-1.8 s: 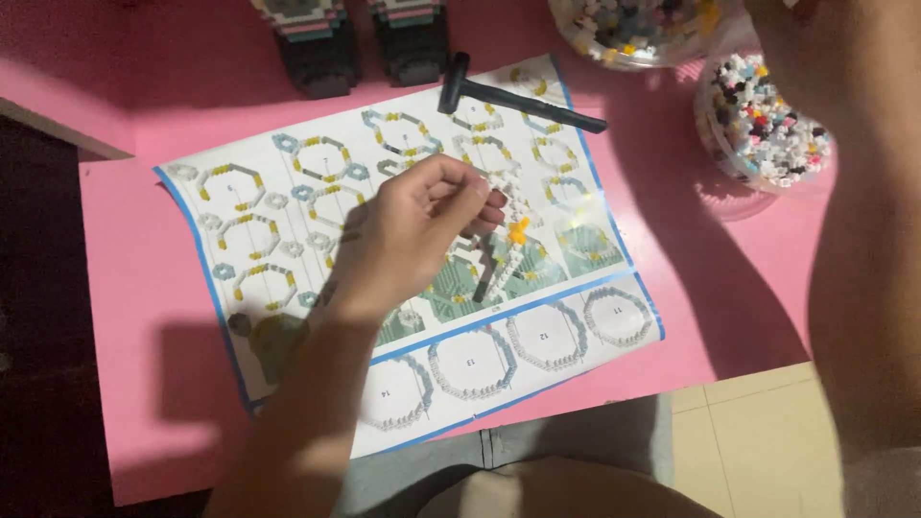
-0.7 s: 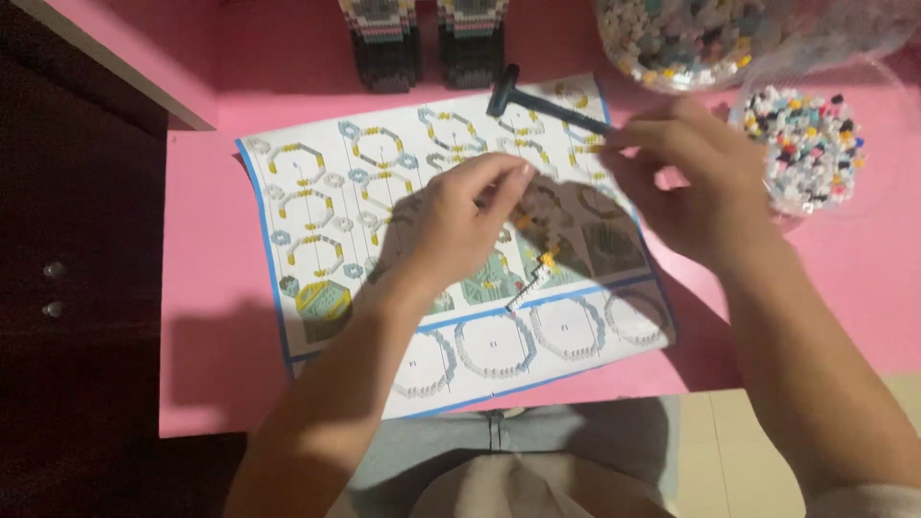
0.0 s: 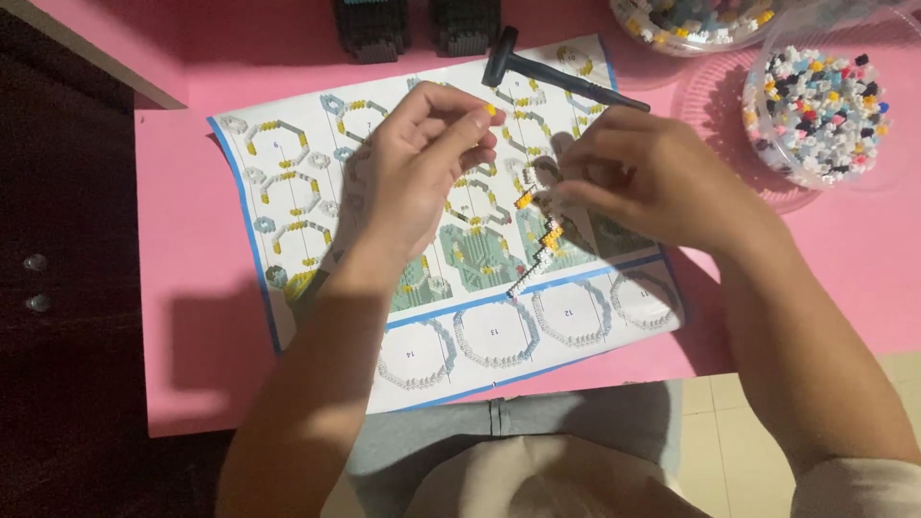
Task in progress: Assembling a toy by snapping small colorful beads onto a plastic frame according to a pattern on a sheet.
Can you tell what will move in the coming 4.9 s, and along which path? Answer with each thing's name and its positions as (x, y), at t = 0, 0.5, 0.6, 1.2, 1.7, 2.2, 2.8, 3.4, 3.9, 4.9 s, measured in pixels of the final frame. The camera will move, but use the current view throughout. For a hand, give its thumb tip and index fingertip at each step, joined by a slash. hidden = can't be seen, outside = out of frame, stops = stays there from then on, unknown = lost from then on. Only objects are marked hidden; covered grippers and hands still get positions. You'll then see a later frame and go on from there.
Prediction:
white and yellow curved bead assembly: (550, 227) (607, 199) (610, 175) (608, 181) (606, 201) (593, 198) (582, 202) stops
small yellow bead: (491, 109) (519, 130) (524, 132) (542, 151) (548, 161) (546, 162) (550, 166) (554, 168) stops
left hand: (488, 120)/(481, 114) (511, 141)/(526, 118) (517, 144)/(532, 123) (536, 160)/(541, 152) (545, 175)/(552, 157) (540, 173)/(546, 148) (540, 177)/(550, 159) (542, 181)/(553, 161) (543, 180)/(551, 163) (550, 182)/(559, 147)
right hand: (555, 202)/(564, 177) (605, 172)/(613, 146) (632, 139)/(634, 123) (597, 149)/(571, 144) (569, 183)/(553, 165) (568, 179)/(560, 156) (568, 179)/(572, 158) (568, 185)/(572, 163) (570, 184)/(573, 160) (567, 188)/(577, 171)

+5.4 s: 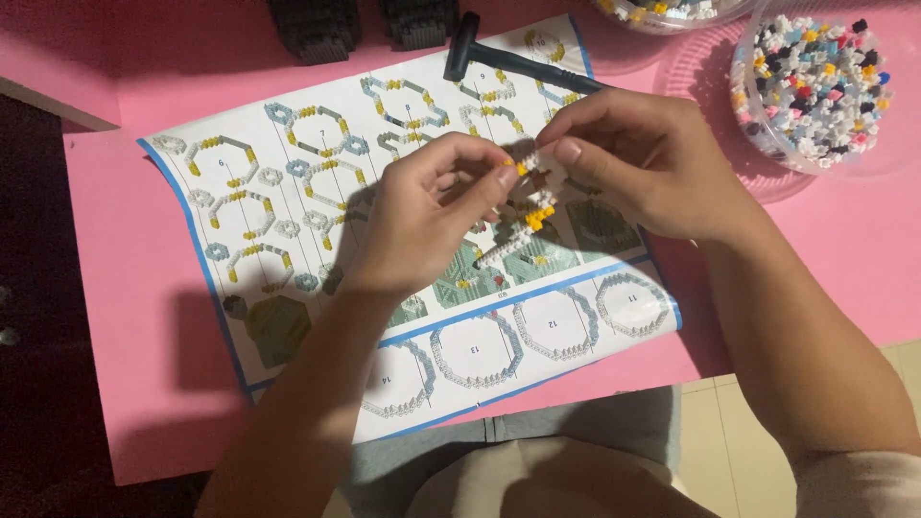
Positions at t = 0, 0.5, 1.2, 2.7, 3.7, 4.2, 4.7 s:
white and yellow curved bead assembly: (541, 204) (541, 195) (565, 206) (545, 255) (535, 265) (552, 274) (552, 272)
left hand: (511, 181)/(513, 170) (495, 164)/(502, 168) (510, 191)/(516, 176) (526, 225)/(511, 222) (523, 233)/(509, 236) (549, 238)/(539, 228) (495, 176)/(529, 153)
right hand: (559, 154)/(543, 147) (563, 142)/(549, 150) (556, 150)/(550, 171) (632, 122)/(616, 137) (769, 67)/(766, 60) (851, 36)/(833, 53) (517, 152)/(532, 157)

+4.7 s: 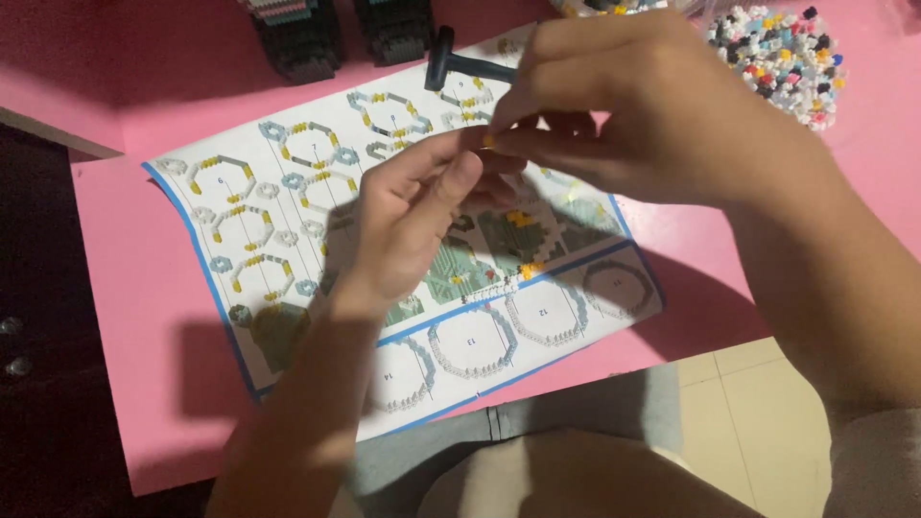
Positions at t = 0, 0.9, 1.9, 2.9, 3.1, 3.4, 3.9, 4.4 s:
white and yellow curved bead assembly: (534, 259) (534, 259) (536, 258) (804, 65) (774, 84) (757, 98) (659, 150) (568, 199)
small yellow bead: (488, 142) (459, 144) hidden hidden hidden hidden hidden (492, 165)
left hand: (472, 168)/(504, 147) (463, 160)/(466, 136) (457, 147)/(472, 133) (468, 158)/(479, 143) (472, 162)/(484, 146) (474, 162)/(487, 149) (476, 163)/(488, 147) (490, 183)/(501, 154)
right hand: (489, 143)/(504, 147) (606, 86)/(599, 100) (523, 248)/(532, 200) (811, 12)/(836, 7) (769, 30)/(782, 21) (746, 50)/(745, 29) unknown

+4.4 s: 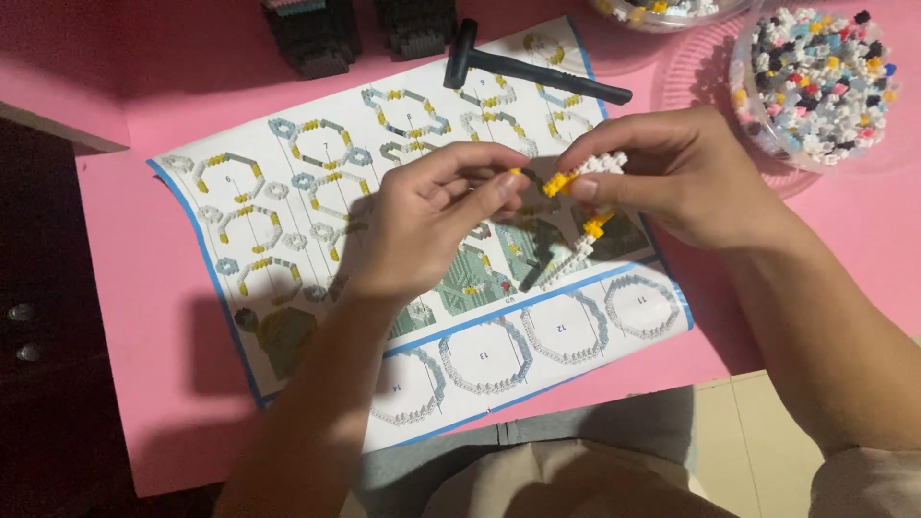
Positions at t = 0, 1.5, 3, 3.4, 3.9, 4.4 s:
white and yellow curved bead assembly: (597, 214) (572, 222) (576, 224) (573, 218) (569, 208) (534, 175)
small yellow bead: (515, 173) (531, 189) (534, 192) (526, 179) hidden hidden
left hand: (512, 192)/(524, 161) (518, 196)/(534, 170) (520, 201)/(534, 167) (512, 189)/(524, 166) (504, 177)/(518, 177) (475, 162)/(480, 160)
right hand: (574, 194)/(563, 167) (549, 200)/(551, 181) (542, 205)/(541, 183) (550, 186)/(536, 169) (568, 168)/(551, 162) (716, 45)/(693, 51)

